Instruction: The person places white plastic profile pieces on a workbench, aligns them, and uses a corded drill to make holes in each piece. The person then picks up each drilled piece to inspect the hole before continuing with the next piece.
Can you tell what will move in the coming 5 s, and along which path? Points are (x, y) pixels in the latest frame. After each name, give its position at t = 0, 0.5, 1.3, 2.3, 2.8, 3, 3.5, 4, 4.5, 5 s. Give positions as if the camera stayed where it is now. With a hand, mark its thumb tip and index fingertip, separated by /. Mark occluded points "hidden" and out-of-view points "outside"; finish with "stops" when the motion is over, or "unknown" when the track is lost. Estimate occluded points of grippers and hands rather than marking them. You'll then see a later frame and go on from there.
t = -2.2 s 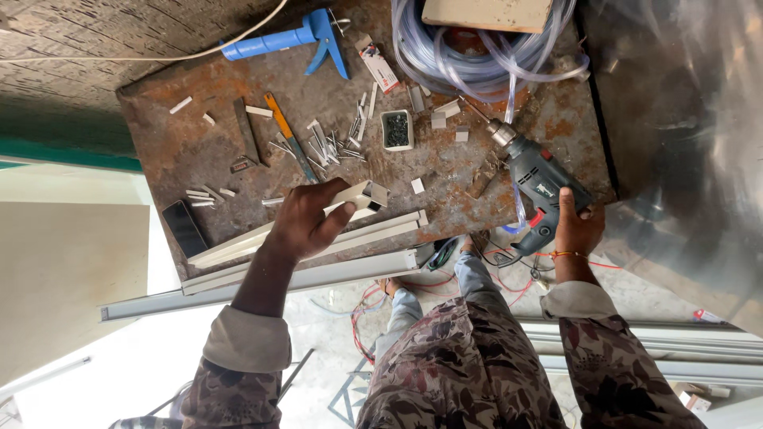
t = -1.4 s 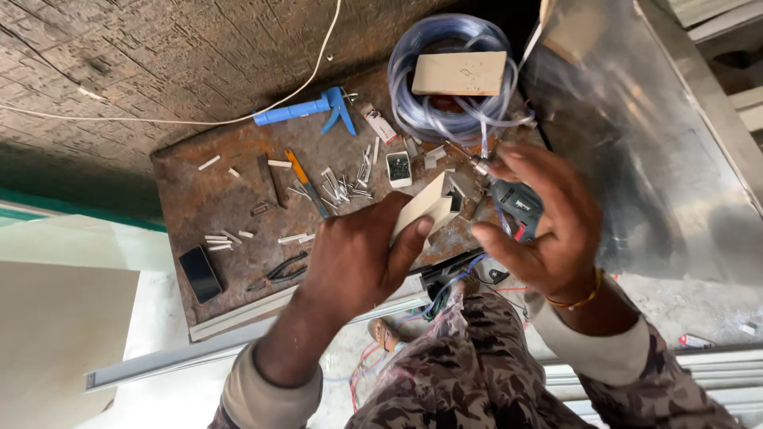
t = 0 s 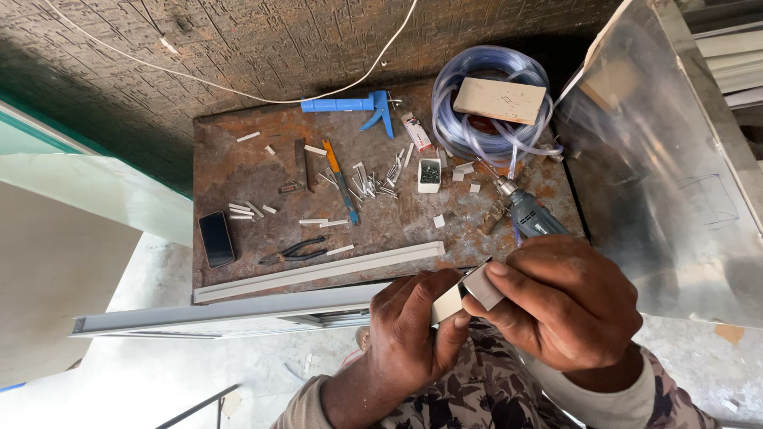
gray corded drill: (533, 217) (533, 217) (533, 217) (533, 217) (533, 217) (533, 217) (533, 217) (539, 230) (536, 225) (553, 236)
long white plastic profile: (448, 304) (450, 302) (458, 288) (389, 275) (326, 244) (331, 251) (331, 255) (331, 254) (326, 256) (323, 257)
left hand: (471, 310)/(453, 273) (472, 307)/(455, 272) (477, 298)/(457, 255) (408, 286)/(395, 254) (391, 244)/(389, 222) (391, 247)/(390, 227) (393, 252)/(391, 230) (401, 257)/(397, 228) (417, 252)/(413, 220) (418, 250)/(414, 220)
right hand: (463, 301)/(497, 267) (467, 295)/(502, 265) (478, 275)/(511, 241) (489, 222)/(476, 202) (563, 255)/(565, 245) (585, 260)/(584, 251) (585, 261)/(585, 250) (560, 250)/(564, 259) (567, 234)/(545, 250) (595, 249)/(564, 263)

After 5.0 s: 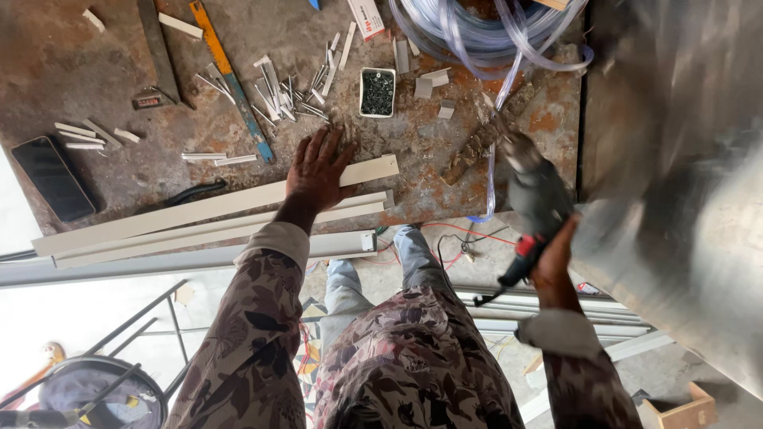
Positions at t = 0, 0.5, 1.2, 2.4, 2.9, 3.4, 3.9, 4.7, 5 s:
gray corded drill: (539, 197) (576, 247) (472, 208) (468, 198) (453, 198) (430, 203) (421, 190) (428, 190) (420, 184)
right hand: (584, 209)/(541, 214) (617, 293)/(612, 245) (513, 242)/(518, 202) (504, 233)/(515, 191) (489, 234)/(499, 187) (470, 256)/(468, 176) (462, 242)/(458, 166) (473, 234)/(455, 166) (468, 230)/(439, 157)

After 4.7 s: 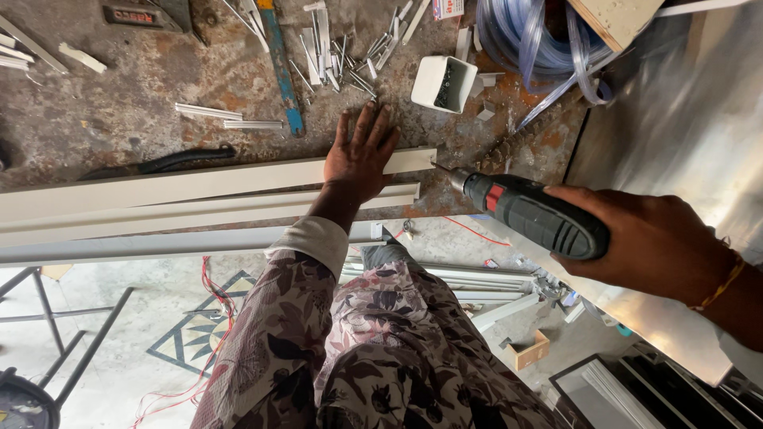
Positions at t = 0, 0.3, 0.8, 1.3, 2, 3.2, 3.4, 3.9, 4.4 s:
gray corded drill: (536, 213) (533, 207) (564, 245) (538, 225) (538, 215) (544, 212) stops
long white plastic profile: (215, 182) (213, 181) (202, 182) (217, 172) (11, 208) (241, 179) (227, 185) (239, 189) (209, 184)
left hand: (395, 176)/(397, 127) (394, 173)/(400, 125) (391, 178)/(395, 125) (315, 170)/(318, 139) outside (80, 148)/(61, 165) (64, 157)/(46, 191) (3, 118)/outside (7, 24)/outside
right hand: (562, 257)/(551, 191) (563, 254)/(541, 180) (594, 270)/(554, 248) (560, 250)/(525, 227) (570, 232)/(542, 213) (445, 168)/(436, 167) (425, 163)/(415, 161) (428, 175)/(416, 173) (424, 174)/(422, 163)

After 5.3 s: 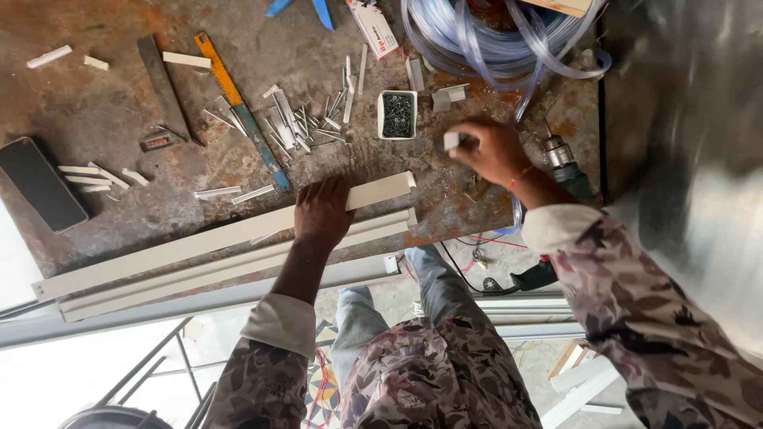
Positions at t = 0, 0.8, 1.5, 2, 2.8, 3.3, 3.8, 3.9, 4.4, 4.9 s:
long white plastic profile: (232, 234) (233, 235) (239, 232) stops
small white angle bracket: (453, 141) (414, 180) (413, 181) (412, 183) (412, 182) hidden hidden hidden hidden (413, 181)
left hand: (352, 207)/(346, 180) (357, 208)/(357, 179) (365, 210)/(362, 182) stops
right hand: (453, 154)/(452, 135) (414, 191)/(411, 170) (415, 190)/(413, 173) (413, 189)/(411, 179) (413, 190)/(414, 176) (414, 191)/(414, 175) (414, 190)/(414, 175) (413, 189)/(413, 175) (412, 189)/(412, 174) (414, 172)/(408, 177)

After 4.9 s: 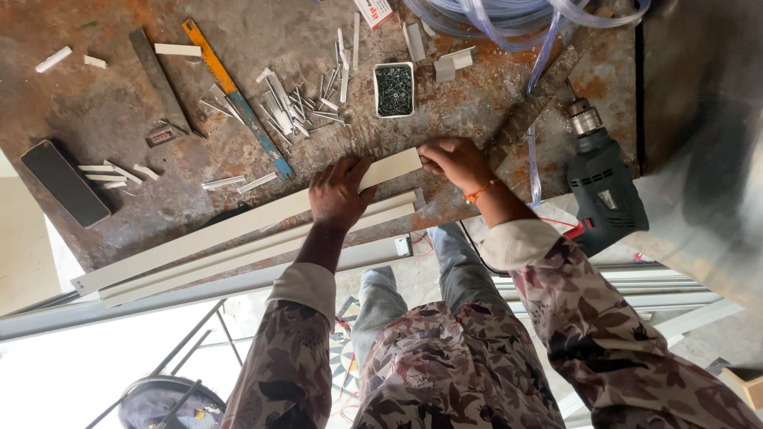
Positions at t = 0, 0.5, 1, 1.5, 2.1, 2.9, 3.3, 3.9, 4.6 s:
long white plastic profile: (253, 220) (248, 222) (248, 222) (247, 222) (243, 224) stops
rusty flat metal file: (528, 110) (528, 110) (528, 110) (528, 110) hidden hidden (521, 114) (467, 91) (467, 91)
right hand: (423, 147)/(417, 152) (416, 153)/(419, 155) (417, 153)/(419, 155) (419, 163)/(436, 162) (414, 109)/(407, 101) (410, 91)/(403, 90) (536, 103)/(533, 99) (552, 59)/(562, 54) (526, 114)/(533, 107)

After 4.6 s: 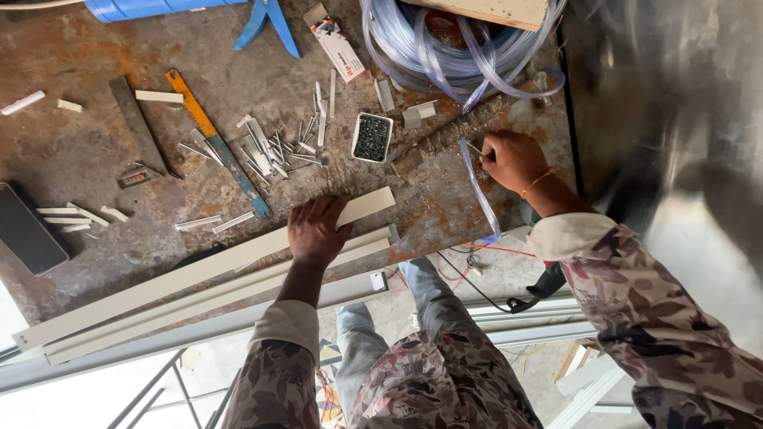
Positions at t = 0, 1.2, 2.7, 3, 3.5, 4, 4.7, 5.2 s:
gray corded drill: (536, 226) (487, 195) (514, 201) (517, 197) (542, 201) (555, 237) (623, 211) (571, 226)
left hand: (350, 224)/(345, 198) (352, 225)/(347, 199) (351, 223)/(345, 198) (350, 224)/(345, 198) (351, 224)/(345, 196) (350, 224)/(345, 195) (356, 220)/(345, 194) (365, 222)/(352, 187)
right hand: (483, 158)/(488, 152) (410, 119)/(415, 109) (549, 234)/(538, 243) (559, 216)/(520, 218) (590, 232)/(542, 241) (603, 273)/(562, 275) (654, 278)/(596, 229) (617, 278)/(607, 216)

